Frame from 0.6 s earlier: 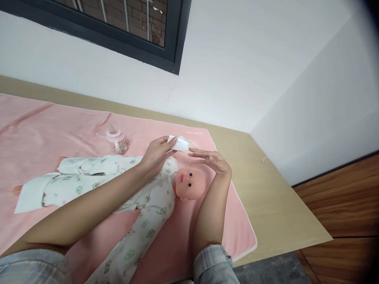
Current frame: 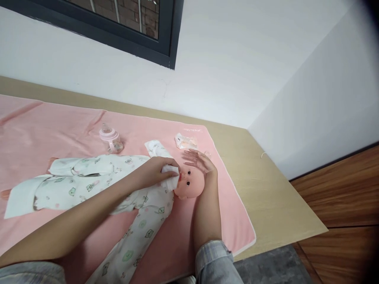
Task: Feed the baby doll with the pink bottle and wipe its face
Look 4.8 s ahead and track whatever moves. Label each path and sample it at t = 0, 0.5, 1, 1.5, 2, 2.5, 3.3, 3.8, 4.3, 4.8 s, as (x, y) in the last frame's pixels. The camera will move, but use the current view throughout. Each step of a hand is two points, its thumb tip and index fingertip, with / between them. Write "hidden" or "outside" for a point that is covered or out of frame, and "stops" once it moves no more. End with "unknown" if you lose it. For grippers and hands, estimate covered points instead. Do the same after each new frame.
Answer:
left hand: (177, 173)/(179, 173) (174, 180)/(176, 182) (172, 176)/(174, 179) (172, 173)/(177, 175) (173, 169)/(180, 173) (176, 175)/(183, 178) (173, 176)/(177, 178) (172, 178)/(176, 180) (172, 174)/(175, 176) (174, 171)/(177, 174)
right hand: (197, 153)/(189, 150) (192, 154)/(185, 150) stops

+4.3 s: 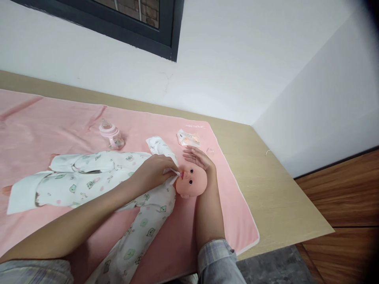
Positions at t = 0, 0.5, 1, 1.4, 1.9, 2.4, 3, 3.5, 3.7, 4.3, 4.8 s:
folded white wipe: (175, 174) (177, 172) (178, 177) (179, 176) (172, 162) (167, 157) (166, 159) (193, 145) (198, 144) (197, 136) (196, 135)
left hand: (174, 171)/(177, 174) (176, 168)/(179, 171) (178, 173)/(184, 176) (179, 171)/(184, 173) (172, 163)/(176, 153) (169, 160)/(169, 154) (168, 160)/(170, 154) (126, 127)/(127, 126) (84, 109)/(92, 110) (59, 101)/(68, 108) (100, 138)/(100, 117)
right hand: (192, 150)/(189, 147) (192, 150)/(189, 147) (192, 150)/(188, 147) (192, 149)/(188, 147) (193, 150)/(189, 147) (200, 149)/(191, 142) (177, 159)/(170, 159) (197, 141)/(200, 144) (201, 142)/(204, 139) (202, 137)/(203, 135) (211, 149)/(218, 144)

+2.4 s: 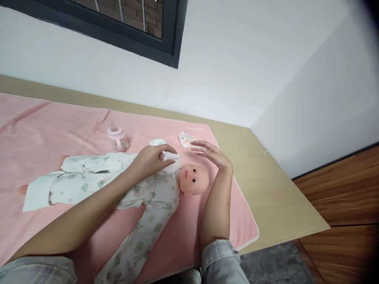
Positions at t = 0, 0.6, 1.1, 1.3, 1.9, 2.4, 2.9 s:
folded white wipe: (171, 158) (171, 159) (194, 146) (199, 146) (198, 138) stops
left hand: (174, 159)/(174, 155) (173, 160)/(174, 154) (139, 129)/(138, 129) (103, 113)/(108, 114) (79, 107)/(85, 112) (109, 140)/(108, 120) unknown
right hand: (203, 149)/(194, 143) (182, 159)/(175, 158) (199, 142)/(202, 145) (202, 143)/(205, 141) (203, 138)/(204, 137) (212, 150)/(218, 145) (209, 155)/(218, 149)

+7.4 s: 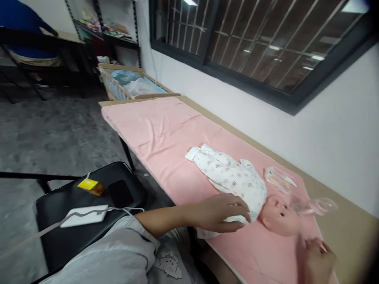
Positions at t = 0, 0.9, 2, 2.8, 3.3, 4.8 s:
pink baby bottle: (312, 207) (312, 207) (312, 207) (311, 203) (312, 205) (244, 145)
left hand: (246, 229)/(250, 226) outside (278, 221)/(271, 217) unknown
right hand: (311, 237)/(319, 244) (322, 236)/(321, 235) (314, 233)/(314, 234) (316, 199)/(338, 199) (325, 199)/(350, 205) (319, 198)/(342, 203)

